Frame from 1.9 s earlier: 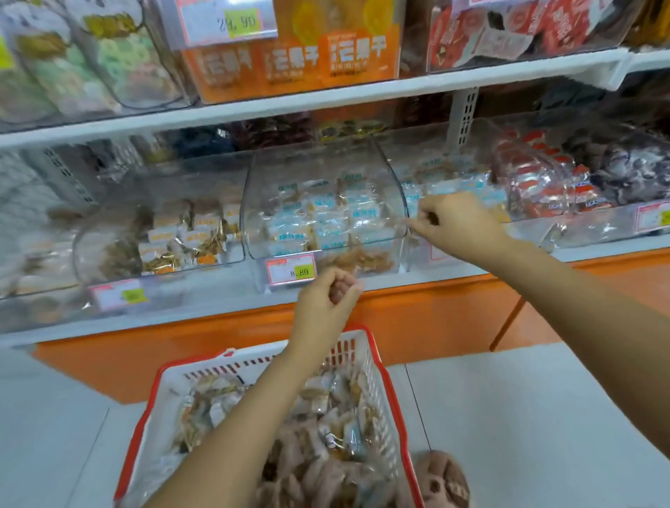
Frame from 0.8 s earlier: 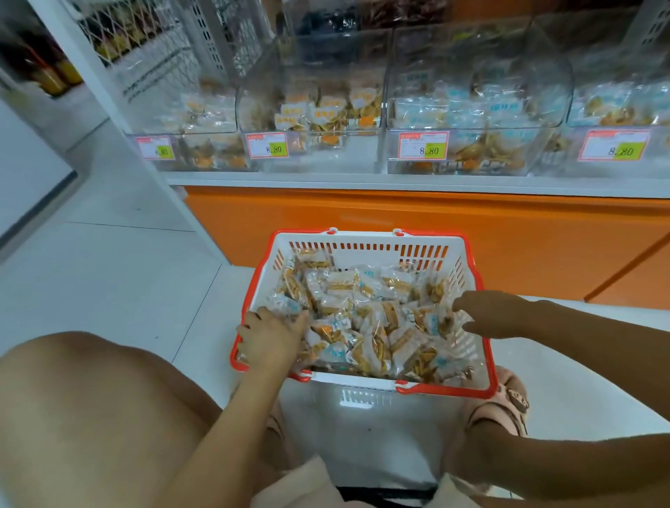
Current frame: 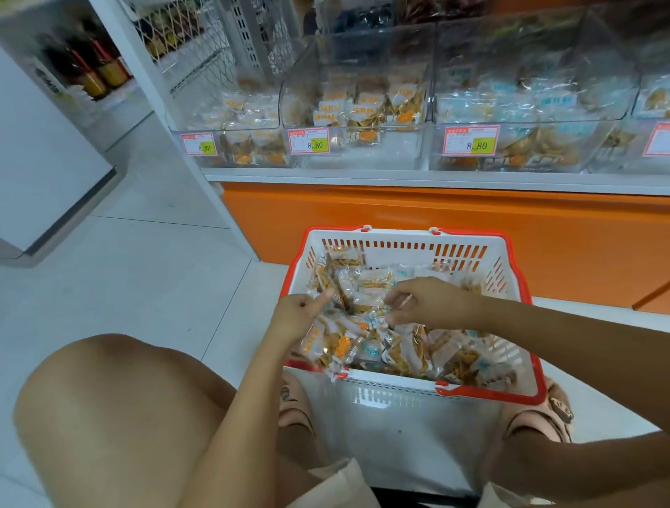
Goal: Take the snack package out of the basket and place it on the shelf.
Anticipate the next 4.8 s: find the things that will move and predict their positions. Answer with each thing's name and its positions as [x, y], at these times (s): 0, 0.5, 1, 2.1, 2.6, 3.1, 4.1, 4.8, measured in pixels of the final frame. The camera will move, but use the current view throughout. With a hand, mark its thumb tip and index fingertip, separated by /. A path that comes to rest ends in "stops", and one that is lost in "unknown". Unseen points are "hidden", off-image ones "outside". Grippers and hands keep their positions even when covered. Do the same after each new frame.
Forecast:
clear snack packet with orange lettering: [331, 339] [338, 234] [350, 132] [397, 110] stops
clear snack packet with orange lettering: hidden hidden hidden hidden hidden [336, 320] [345, 193] [321, 123]
left hand: [331, 289]/[304, 313] [335, 171]/[333, 208] [359, 147]/[350, 140] [338, 136]/[339, 113] [285, 248]/[275, 254] [284, 306]/[282, 300] [342, 189]/[334, 178] [309, 139]/[299, 109]
right hand: [384, 317]/[380, 301] [327, 241]/[330, 237] [337, 128]/[341, 112] [409, 95]/[408, 89] [337, 225]/[354, 224] [326, 337]/[342, 305] [340, 196]/[341, 193] [324, 136]/[335, 126]

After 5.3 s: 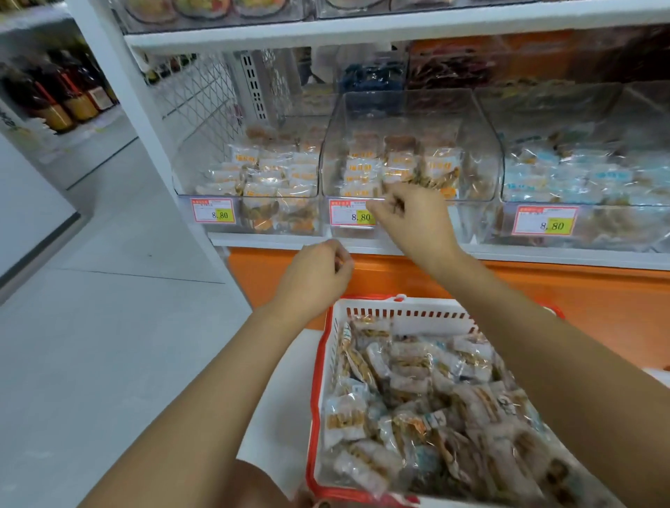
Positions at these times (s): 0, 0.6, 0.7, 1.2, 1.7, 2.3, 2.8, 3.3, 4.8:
clear snack packet with blue lettering: hidden hidden hidden [390, 359] [470, 277] outside outside outside outside
left hand: [350, 257]/[349, 259] [309, 402]/[310, 411] [304, 400]/[306, 412] [389, 326]/[387, 360] [460, 274]/[468, 250] [649, 208]/[639, 199] outside outside [510, 420]/[486, 384]
right hand: [370, 203]/[393, 217] [352, 435]/[338, 400] [350, 439]/[343, 410] [432, 361]/[407, 348] [532, 244]/[531, 214] outside outside outside outside/[611, 416]

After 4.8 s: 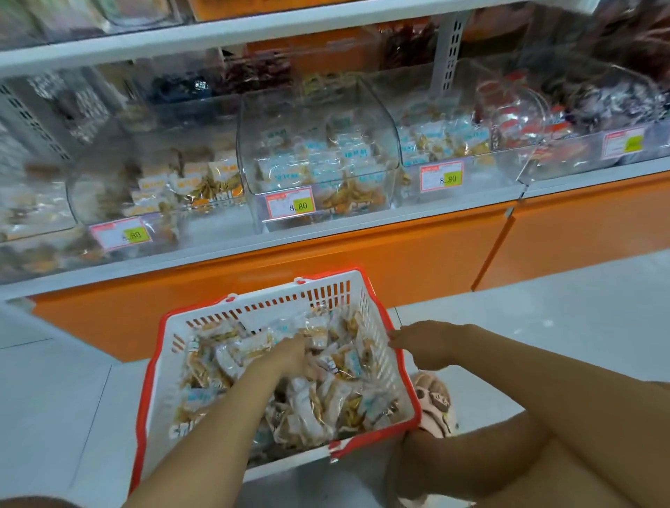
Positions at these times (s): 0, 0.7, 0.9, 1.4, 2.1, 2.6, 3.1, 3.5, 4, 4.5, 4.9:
clear snack packet with blue lettering: [314, 333] [314, 335] [316, 332] [365, 253] [491, 112] [481, 138] [477, 151] [474, 147] [484, 149] stops
left hand: [324, 373]/[313, 349] [302, 356]/[301, 353] [313, 321]/[313, 321] [325, 243]/[330, 233] [438, 127]/[439, 138] [460, 157]/[456, 166] [453, 158]/[440, 164] [445, 158]/[439, 170] [444, 138]/[442, 157] [337, 304]/[328, 324] [320, 402]/[312, 396]
right hand: [420, 346]/[394, 343] [390, 335]/[373, 318] [357, 300]/[358, 299] [387, 255]/[365, 238] [480, 116]/[496, 105] [488, 145]/[494, 116] [499, 151]/[487, 132] [494, 158]/[488, 149] [498, 145]/[494, 122] [390, 276]/[402, 275] [395, 374]/[391, 351]

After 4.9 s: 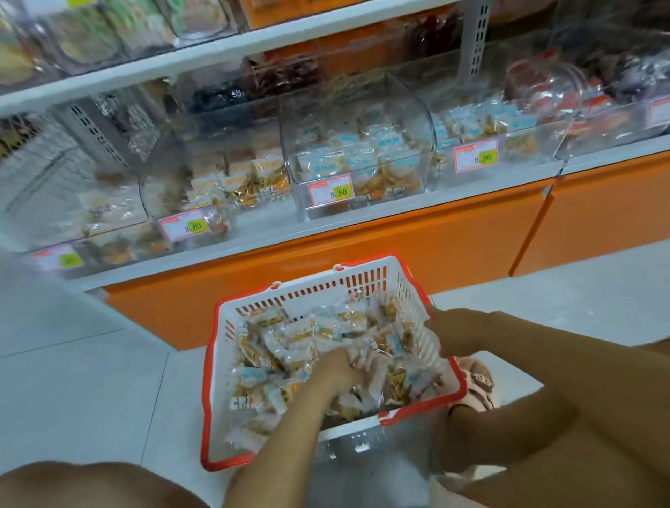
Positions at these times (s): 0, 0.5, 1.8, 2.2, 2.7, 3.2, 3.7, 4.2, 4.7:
clear snack packet with orange lettering: [359, 356] [358, 297] [337, 179] [229, 147] [240, 194] stops
clear snack packet with blue lettering: hidden hidden hidden hidden hidden hidden [337, 361] [291, 257] [467, 75]
left hand: [366, 375]/[358, 371] [354, 311]/[347, 300] [308, 182]/[324, 184] [209, 187]/[210, 186] [206, 218]/[198, 191] [215, 327]/[215, 318] [227, 373]/[229, 373] [276, 238]/[274, 236] [391, 123]/[396, 117]
right hand: [438, 349]/[432, 330] [381, 277]/[373, 279] [353, 138]/[352, 174] [223, 145]/[232, 138] [236, 194]/[261, 165] [200, 163]/[211, 164] [345, 353]/[350, 356] [300, 266]/[297, 249] [462, 92]/[464, 81]

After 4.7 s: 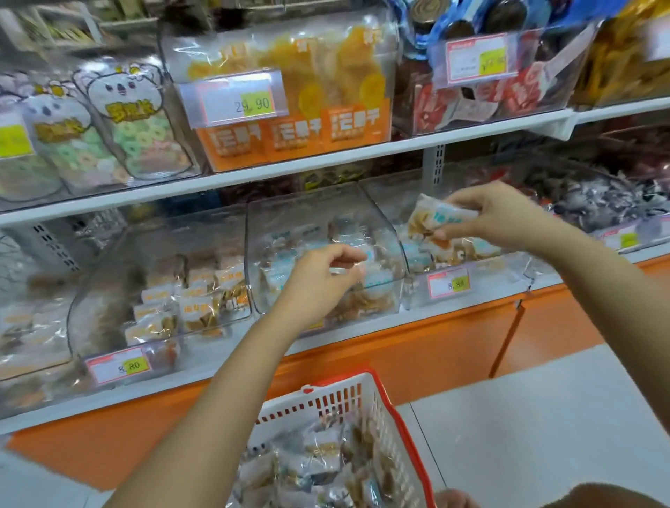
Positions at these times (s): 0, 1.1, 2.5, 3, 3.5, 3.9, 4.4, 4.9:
clear snack packet with blue lettering: [438, 225] [440, 246] [440, 246] hidden hidden hidden hidden hidden
clear snack packet with blue lettering: hidden hidden [366, 483] [456, 256] [425, 258] [417, 261] [423, 276] hidden
left hand: [363, 264]/[368, 256] [373, 289]/[374, 299] [343, 473]/[344, 462] [392, 294]/[396, 283] [391, 287]/[398, 281] [382, 301]/[390, 291] [350, 476]/[342, 476] outside
right hand: [434, 239]/[435, 227] [428, 250]/[444, 246] [395, 464]/[384, 423] [456, 274]/[450, 260] [431, 270]/[426, 268] [424, 263]/[425, 265] [412, 364]/[432, 364] [414, 488]/[394, 464]

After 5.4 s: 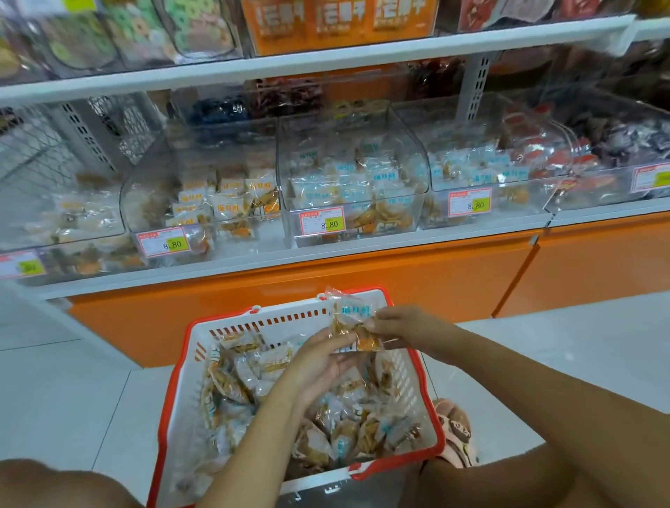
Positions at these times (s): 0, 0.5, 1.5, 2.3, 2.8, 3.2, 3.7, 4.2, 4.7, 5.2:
clear snack packet with blue lettering: [356, 322] [444, 241] [493, 169] [483, 177] [483, 177] [483, 177] [483, 177] hidden hidden hidden
clear snack packet with blue lettering: hidden hidden hidden hidden hidden [385, 407] [386, 329] [459, 155] [455, 134] [448, 131]
clear snack packet with blue lettering: hidden hidden hidden hidden hidden hidden hidden [507, 161] [504, 155] [478, 165]
left hand: [359, 338]/[363, 325] [430, 223]/[422, 212] [468, 182]/[467, 178] [469, 155]/[454, 180] [382, 342]/[386, 346] [391, 427]/[382, 412] [379, 323]/[374, 317] [440, 150]/[435, 150] [442, 131]/[435, 126] [430, 125]/[422, 122]
right hand: [363, 327]/[362, 330] [448, 242]/[439, 230] [514, 176]/[497, 173] [489, 165]/[522, 163] [441, 336]/[414, 319] unknown

